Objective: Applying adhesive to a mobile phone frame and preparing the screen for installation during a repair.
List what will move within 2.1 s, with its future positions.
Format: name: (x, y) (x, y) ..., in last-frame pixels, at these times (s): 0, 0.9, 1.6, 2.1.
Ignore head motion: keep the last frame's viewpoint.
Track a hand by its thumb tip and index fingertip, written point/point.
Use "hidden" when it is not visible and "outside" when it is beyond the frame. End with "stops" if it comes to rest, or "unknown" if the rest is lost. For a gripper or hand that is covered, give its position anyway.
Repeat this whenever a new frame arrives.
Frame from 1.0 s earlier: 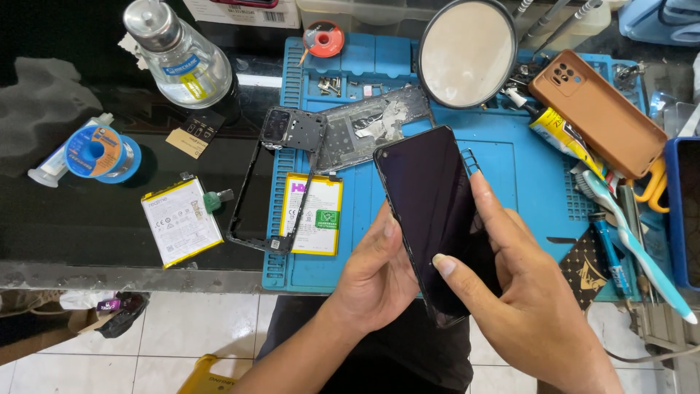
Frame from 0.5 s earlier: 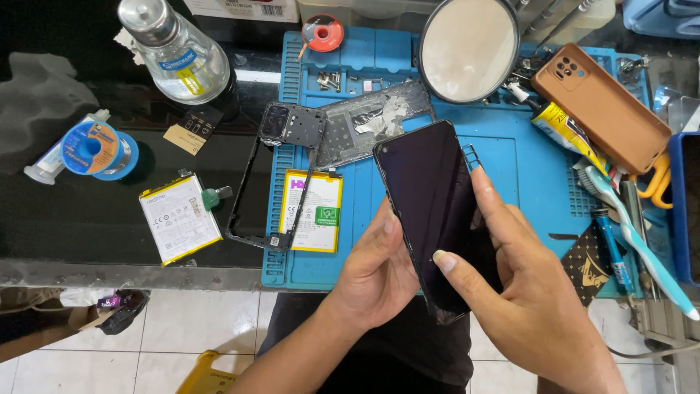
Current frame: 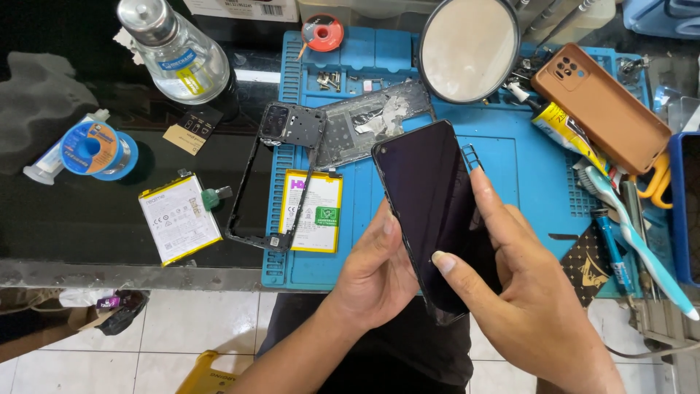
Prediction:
black smartphone: (435, 221) (427, 231) (418, 236) (415, 239)
left hand: (398, 218)/(430, 176) (384, 237)/(436, 173) (380, 242)/(439, 174) (358, 224)/(452, 185)
right hand: (446, 262)/(476, 174) (440, 272)/(463, 180) (439, 274)/(458, 188) (491, 293)/(477, 274)

